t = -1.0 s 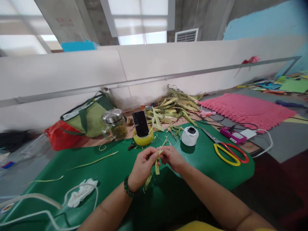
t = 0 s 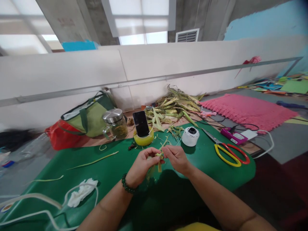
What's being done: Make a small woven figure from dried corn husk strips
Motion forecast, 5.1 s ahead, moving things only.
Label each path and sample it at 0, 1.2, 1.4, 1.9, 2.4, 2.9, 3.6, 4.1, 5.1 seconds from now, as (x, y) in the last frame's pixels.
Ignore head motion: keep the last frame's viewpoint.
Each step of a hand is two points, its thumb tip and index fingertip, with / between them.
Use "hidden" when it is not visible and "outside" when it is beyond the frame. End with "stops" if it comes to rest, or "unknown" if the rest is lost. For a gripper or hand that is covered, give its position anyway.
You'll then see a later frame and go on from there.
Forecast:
corn husk figure: (159, 158) (159, 162) (158, 157) (157, 155) (157, 153) (160, 155) (165, 153) (162, 158) (163, 164)
left hand: (164, 157)/(161, 155) (163, 167)/(162, 166) (163, 161)/(157, 158) (162, 155)/(159, 156) (161, 153)/(156, 154) (157, 155)/(159, 159) (158, 158)/(160, 142) (159, 154)/(160, 158) (161, 155)/(160, 158)
right hand: (162, 147)/(167, 159) (164, 160)/(165, 167) (160, 153)/(163, 159) (165, 160)/(162, 163) (167, 163)/(163, 164) (160, 159)/(159, 160) (164, 151)/(166, 154) (164, 156)/(163, 159) (167, 155)/(166, 158)

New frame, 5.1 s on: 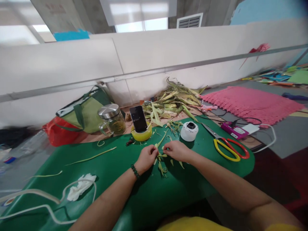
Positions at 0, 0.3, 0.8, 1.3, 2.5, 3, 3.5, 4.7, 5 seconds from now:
corn husk figure: (160, 159) (161, 160) (160, 159) (160, 160) (157, 157) (158, 157) stops
left hand: (158, 150)/(158, 154) (160, 153)/(159, 153) (160, 151)/(157, 154) (161, 150)/(157, 153) (153, 152)/(156, 154) (153, 150)/(156, 154) (153, 151)/(155, 154) (150, 142)/(150, 150) (159, 151)/(154, 156)
right hand: (165, 151)/(164, 153) (159, 148)/(159, 152) (157, 143)/(161, 147) (159, 148)/(158, 149) (159, 151)/(157, 151) (157, 152)/(157, 151) (158, 151)/(155, 151) (156, 146)/(158, 147) (156, 144)/(158, 145)

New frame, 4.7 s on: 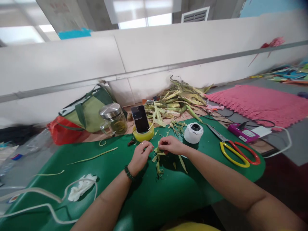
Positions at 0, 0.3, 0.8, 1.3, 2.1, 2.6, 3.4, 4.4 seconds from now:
corn husk figure: (157, 157) (158, 157) (158, 152) (156, 149) (158, 151) (157, 153) (159, 159) (159, 157)
left hand: (152, 144)/(152, 152) (161, 153)/(155, 158) (156, 146)/(153, 154) (152, 141)/(152, 147) (155, 143)/(156, 150) (155, 149)/(157, 150) (158, 154)/(157, 154) (155, 150)/(156, 153)
right hand: (158, 148)/(160, 149) (158, 146)/(160, 147) (158, 145)/(161, 145) (157, 141)/(161, 143) (156, 142)/(160, 144) (157, 148)/(159, 149) (156, 155)/(160, 156) (156, 150)/(154, 147)

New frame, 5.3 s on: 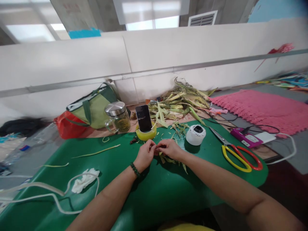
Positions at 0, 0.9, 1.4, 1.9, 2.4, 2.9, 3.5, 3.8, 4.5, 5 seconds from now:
corn husk figure: (163, 157) (162, 156) (162, 156) (162, 155) (162, 156) (162, 156) (161, 155) (160, 156) (170, 145) (166, 150)
left hand: (156, 145)/(155, 148) (154, 148)/(158, 150) (158, 149)/(158, 151) (155, 149)/(155, 149) (156, 150)/(158, 151) (156, 150)/(158, 154) (152, 155)/(153, 160) (155, 153)/(154, 158) (153, 152)/(154, 156) (167, 153)/(163, 155)
right hand: (157, 149)/(155, 151) (157, 148)/(160, 150) (158, 148)/(160, 150) (158, 148)/(160, 150) (159, 149)/(160, 150) (158, 149)/(159, 150) (164, 148)/(167, 150) (164, 148)/(166, 149) (170, 134)/(178, 136) (167, 134)/(171, 139)

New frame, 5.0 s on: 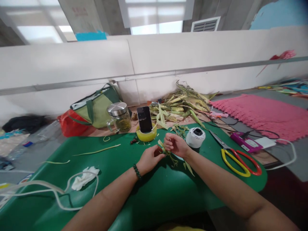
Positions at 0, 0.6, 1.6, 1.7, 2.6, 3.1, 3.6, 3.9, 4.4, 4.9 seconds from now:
corn husk figure: (165, 151) (164, 151) (165, 155) (169, 158) (161, 159) (162, 153) (157, 151) (155, 149) (154, 150) (156, 148)
scissors with red and yellow handles: (228, 149) (228, 149) (228, 149) (228, 149) (228, 149) (228, 149) (228, 149) (228, 149) (225, 148) (275, 175)
left hand: (167, 154)/(162, 156) (163, 148)/(159, 153) (165, 154)/(162, 160) (165, 155)/(164, 161) (158, 147)/(157, 151) (164, 148)/(164, 149) (160, 146)/(157, 151) (158, 144)/(153, 148) (159, 146)/(153, 151) (159, 146)/(156, 149)
right hand: (167, 136)/(171, 140) (167, 135)/(172, 139) (163, 138)/(167, 141) (162, 139)/(166, 142) (157, 153)/(160, 153) (159, 143)/(162, 146) (161, 143)/(163, 147) (176, 140)/(175, 141) (236, 161)/(235, 149) (254, 188)/(241, 166)

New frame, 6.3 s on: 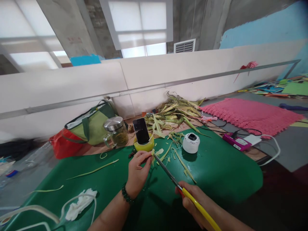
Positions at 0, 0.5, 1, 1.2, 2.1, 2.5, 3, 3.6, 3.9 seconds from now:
corn husk figure: (154, 155) (154, 157) (155, 157) (157, 159) (164, 171) (164, 164) (162, 165) (156, 163) (158, 167)
scissors with red and yellow handles: (179, 187) (182, 188) (185, 190) (186, 191) (173, 159) (175, 154) (180, 154) (194, 182) (191, 183)
left hand: (153, 157)/(155, 157) (152, 158)/(153, 155) (152, 161)/(154, 153) (153, 163)/(156, 155) (164, 167)/(160, 152) (167, 166)/(167, 168) (165, 163)/(163, 165) (158, 160)/(158, 161) (160, 165)/(160, 167)

